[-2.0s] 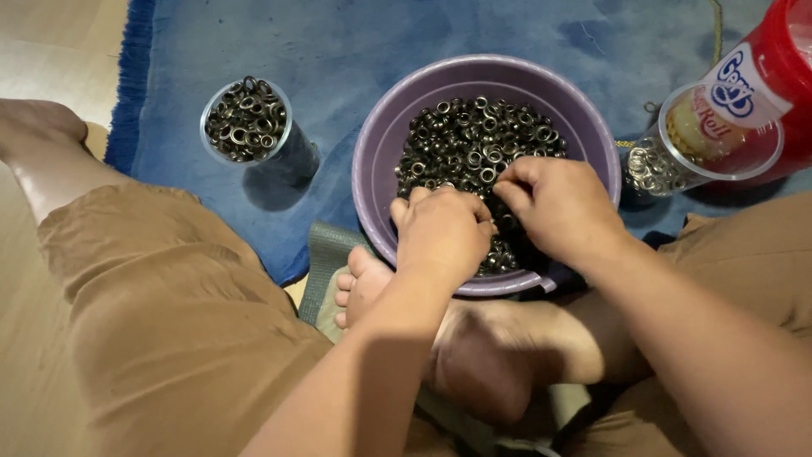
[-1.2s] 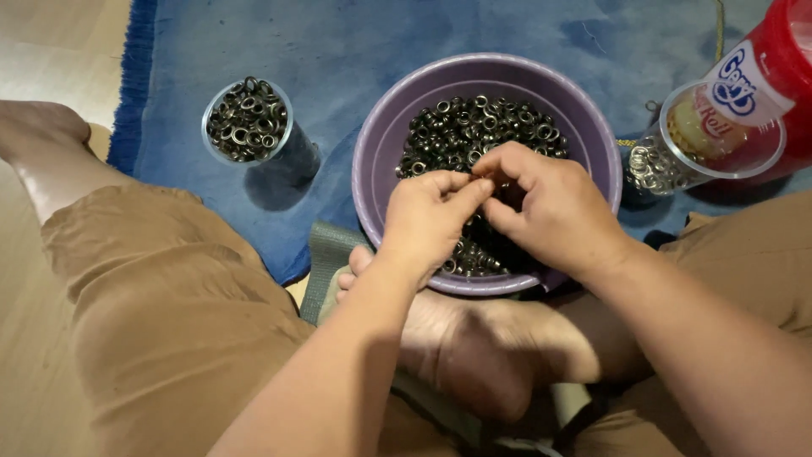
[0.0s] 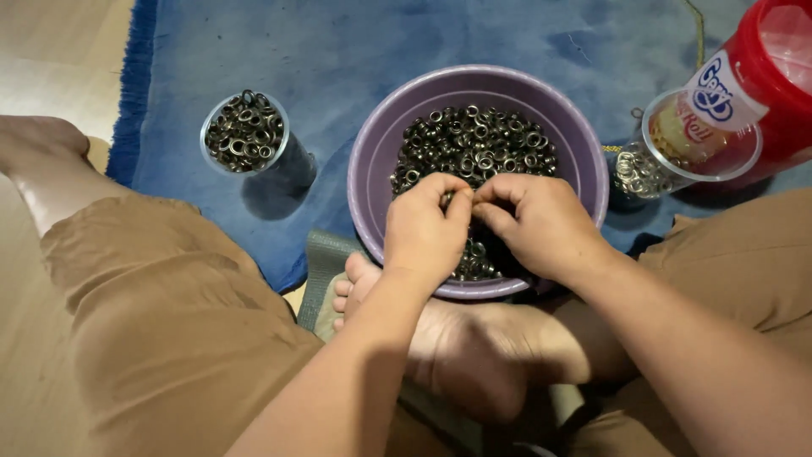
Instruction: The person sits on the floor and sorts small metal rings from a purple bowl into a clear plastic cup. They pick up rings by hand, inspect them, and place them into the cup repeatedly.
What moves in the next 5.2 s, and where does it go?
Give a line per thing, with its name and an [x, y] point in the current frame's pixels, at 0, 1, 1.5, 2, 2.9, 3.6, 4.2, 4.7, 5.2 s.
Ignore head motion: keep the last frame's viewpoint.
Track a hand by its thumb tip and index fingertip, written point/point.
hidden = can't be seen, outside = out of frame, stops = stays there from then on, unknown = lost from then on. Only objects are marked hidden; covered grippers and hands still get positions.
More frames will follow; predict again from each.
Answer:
left hand: [464, 194]/[469, 192] [451, 179]/[455, 170] [453, 191]/[458, 172] [452, 186]/[461, 169] [472, 197]/[475, 182] [463, 200]/[460, 169] [460, 196]/[464, 188] [470, 186]/[474, 186] [462, 192]/[460, 181]
right hand: [477, 208]/[470, 203] [477, 184]/[461, 165] [488, 193]/[469, 173] [469, 200]/[459, 181] [485, 196]/[474, 181] [485, 189]/[469, 167] [481, 204]/[476, 188] [480, 184]/[462, 167] [481, 187]/[470, 172]

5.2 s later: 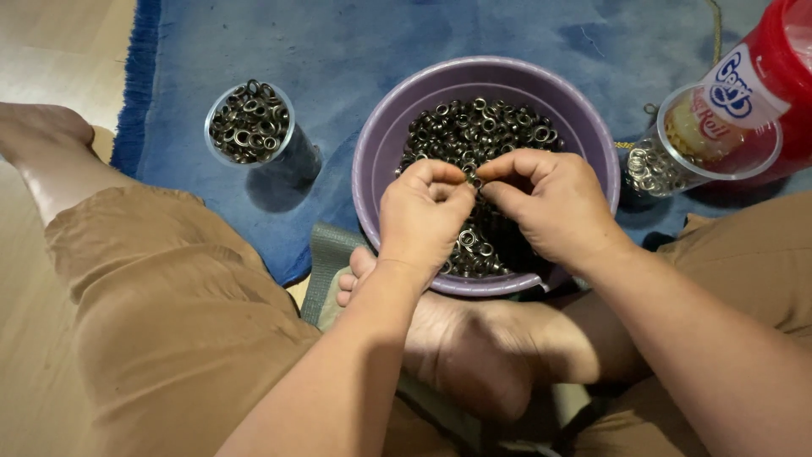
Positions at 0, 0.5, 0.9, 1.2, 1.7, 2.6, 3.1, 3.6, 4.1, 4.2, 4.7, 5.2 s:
shiny metal eyelet ring: hidden hidden hidden hidden hidden hidden [510, 155] [497, 160] [489, 165] [489, 165] [491, 165] hidden
left hand: [468, 190]/[467, 179] [448, 201]/[464, 193] [436, 185]/[404, 153] [425, 174]/[395, 162] [469, 160]/[438, 148] [502, 188]/[491, 177] [471, 168]/[476, 158] [475, 169]/[481, 158] [473, 165]/[477, 154] [474, 164]/[476, 154] [484, 175]/[483, 160] [478, 183]/[480, 179]
right hand: [489, 185]/[477, 170] [482, 273]/[469, 235] [495, 208]/[481, 182] [509, 193]/[503, 173] [508, 177]/[507, 145] [519, 171]/[513, 157] [504, 160]/[506, 138] [513, 151]/[506, 141] [495, 171]/[494, 157] [495, 167]/[493, 155] [492, 172]/[494, 160] [490, 189]/[484, 187]

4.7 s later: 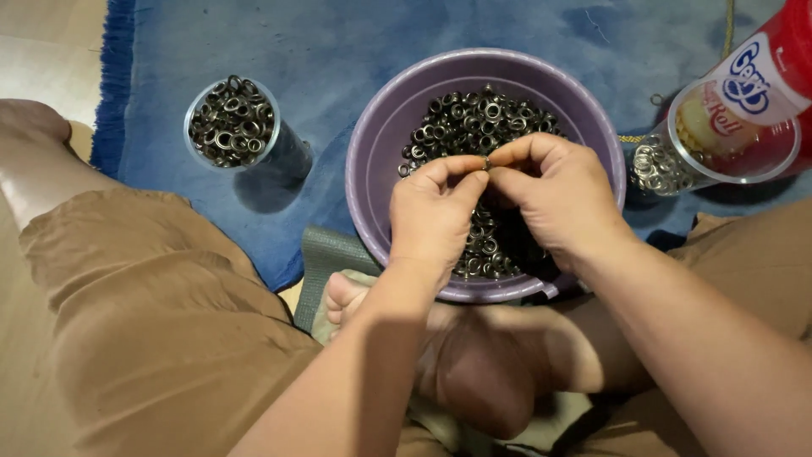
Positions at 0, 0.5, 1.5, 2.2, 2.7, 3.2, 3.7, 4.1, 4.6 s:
left hand: [479, 174]/[479, 158] [473, 181]/[475, 176] [467, 165]/[468, 154] [472, 166]/[468, 158] [471, 167]/[470, 161] [469, 165]/[457, 147] [456, 176]/[426, 142] [439, 181]/[434, 154] [426, 180]/[410, 160]
right hand: [488, 171]/[490, 158] [486, 188]/[480, 186] [490, 165]/[477, 158] [485, 164]/[477, 156] [475, 166]/[469, 165] [473, 177]/[475, 154] [513, 157]/[504, 147] [691, 97]/[690, 84] [708, 100]/[699, 87]

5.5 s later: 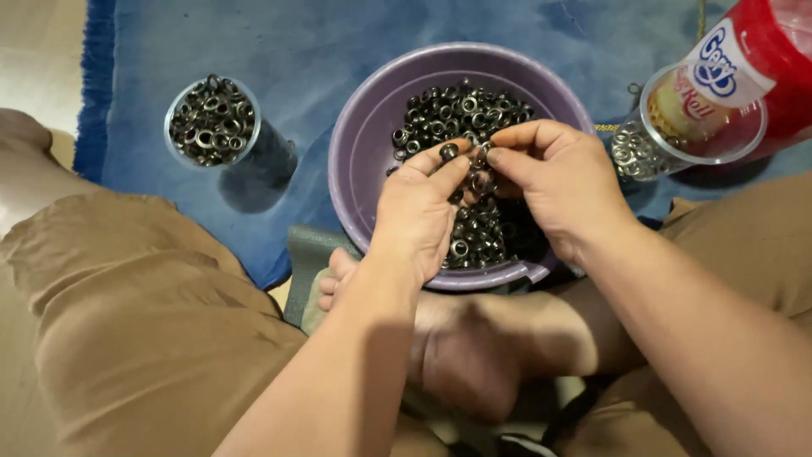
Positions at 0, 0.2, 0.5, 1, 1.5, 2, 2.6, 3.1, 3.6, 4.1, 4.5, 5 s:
handful of dark metal rings: [473, 166] [473, 173] [473, 165] [474, 159] [472, 154] [475, 148] [475, 164] [473, 169] [458, 151] hidden hidden hidden
left hand: [469, 157]/[468, 143] [465, 154]/[465, 139] [468, 150]/[463, 136] [474, 144]/[472, 130] [468, 143]/[466, 127] [476, 149]/[465, 124] [474, 136]/[488, 127] [478, 124]/[482, 122] [414, 103]/[448, 102] [460, 137]/[439, 84] [475, 142]/[478, 125] [438, 177]/[421, 173]
right hand: [491, 156]/[493, 138] [489, 150]/[497, 139] [501, 143]/[508, 131] [497, 139]/[508, 122] [512, 136]/[500, 118] [490, 144]/[490, 119] [490, 132]/[475, 118] [484, 137]/[470, 112] [481, 151]/[472, 123] [491, 140]/[481, 117] [488, 141]/[481, 126] [500, 172]/[507, 130]

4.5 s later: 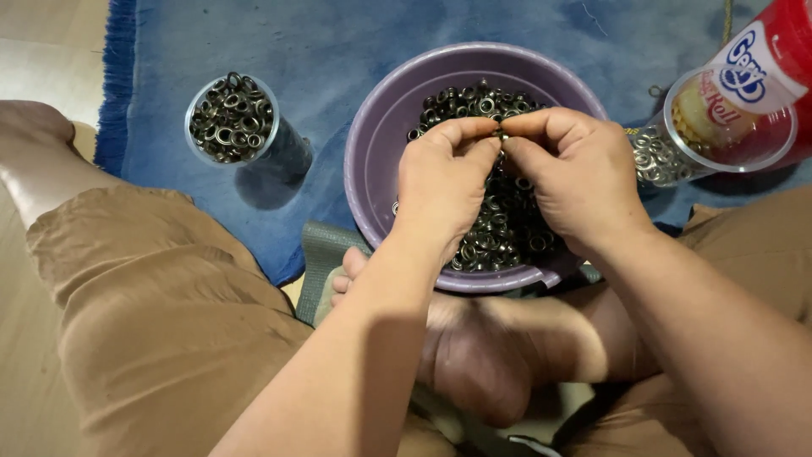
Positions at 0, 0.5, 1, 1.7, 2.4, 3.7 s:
stuck-together metal rings: hidden hidden [477, 161] [506, 155] [505, 162] hidden
left hand: [495, 141]/[498, 123] [455, 176]/[437, 171] [462, 165]/[465, 151] [499, 172]/[489, 150] [450, 164]/[460, 147] [466, 191]/[472, 180]
right hand: [509, 140]/[501, 125] [518, 171]/[526, 129] [494, 163]/[486, 146] [526, 137]/[505, 120] [507, 152]/[494, 131] [501, 170]/[498, 166]

